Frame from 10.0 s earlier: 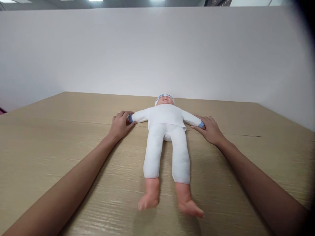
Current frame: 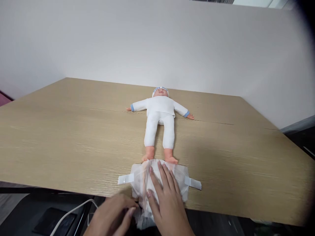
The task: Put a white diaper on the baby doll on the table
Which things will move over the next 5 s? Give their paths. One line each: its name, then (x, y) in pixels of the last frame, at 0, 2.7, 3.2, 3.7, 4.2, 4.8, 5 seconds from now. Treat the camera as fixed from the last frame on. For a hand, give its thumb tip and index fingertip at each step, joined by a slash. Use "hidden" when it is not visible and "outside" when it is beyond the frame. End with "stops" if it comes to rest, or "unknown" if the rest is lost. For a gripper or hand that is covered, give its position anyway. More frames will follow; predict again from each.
baby doll in white outfit: (160, 114) (157, 106) (158, 112) (158, 113) (158, 113) stops
white diaper: (158, 187) (157, 143) (157, 143) (157, 143) (157, 143) (157, 142) (159, 136)
left hand: (129, 204)/(137, 201) (167, 115)/(167, 105) (157, 137)/(163, 125) (135, 142)/(150, 137) (138, 142)/(151, 138) (148, 149)/(152, 140) (150, 139)/(150, 139)
right hand: (151, 191)/(149, 169) (161, 121)/(160, 118) (168, 134)/(163, 121) (177, 144)/(168, 142) (178, 143)/(168, 143) (165, 157)/(163, 138) (173, 145)/(165, 139)

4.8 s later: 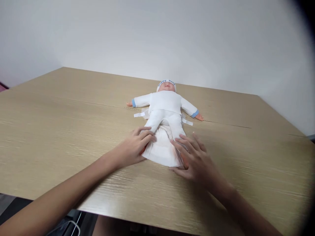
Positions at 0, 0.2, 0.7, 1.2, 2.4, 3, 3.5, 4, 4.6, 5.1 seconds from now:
white diaper: (162, 146) (165, 138) (165, 116) (166, 116) (165, 119) (164, 120) (163, 117) (160, 120) stops
left hand: (152, 154)/(156, 144) (155, 143)/(155, 143) (166, 96)/(157, 104) (161, 94)/(158, 91) (181, 118)/(177, 106) (177, 117)/(176, 100) (144, 108)/(140, 106) (140, 114)/(135, 117) (157, 99)/(151, 106) (158, 96)/(155, 97)
right hand: (171, 165)/(170, 142) (182, 151)/(172, 144) (177, 106)/(174, 106) (187, 120)/(191, 122) (191, 108)/(193, 117) (175, 115)/(173, 107) (177, 117)/(172, 107) (154, 106)/(160, 104) (152, 107)/(161, 109) (159, 102)/(160, 108)

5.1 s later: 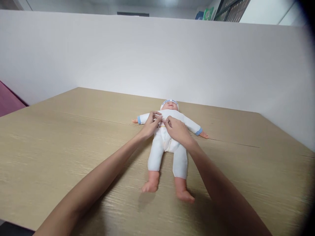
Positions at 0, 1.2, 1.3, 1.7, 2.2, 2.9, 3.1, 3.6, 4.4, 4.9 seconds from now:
left hand: (163, 115)/(160, 115) (168, 150)/(160, 151) (168, 149)/(160, 150) (165, 149)/(163, 149) (165, 149)/(161, 151) (165, 146)/(160, 142) (166, 147)/(161, 146) (164, 143)/(160, 145) (152, 134)/(153, 134) (151, 122)/(146, 114)
right hand: (164, 120)/(165, 126) (173, 151)/(172, 148) (172, 152)/(171, 148) (172, 154)/(170, 150) (171, 156)/(169, 150) (177, 149)/(178, 149) (176, 150)/(176, 150) (177, 148)/(179, 153) (196, 143)/(196, 142) (188, 127)/(192, 121)

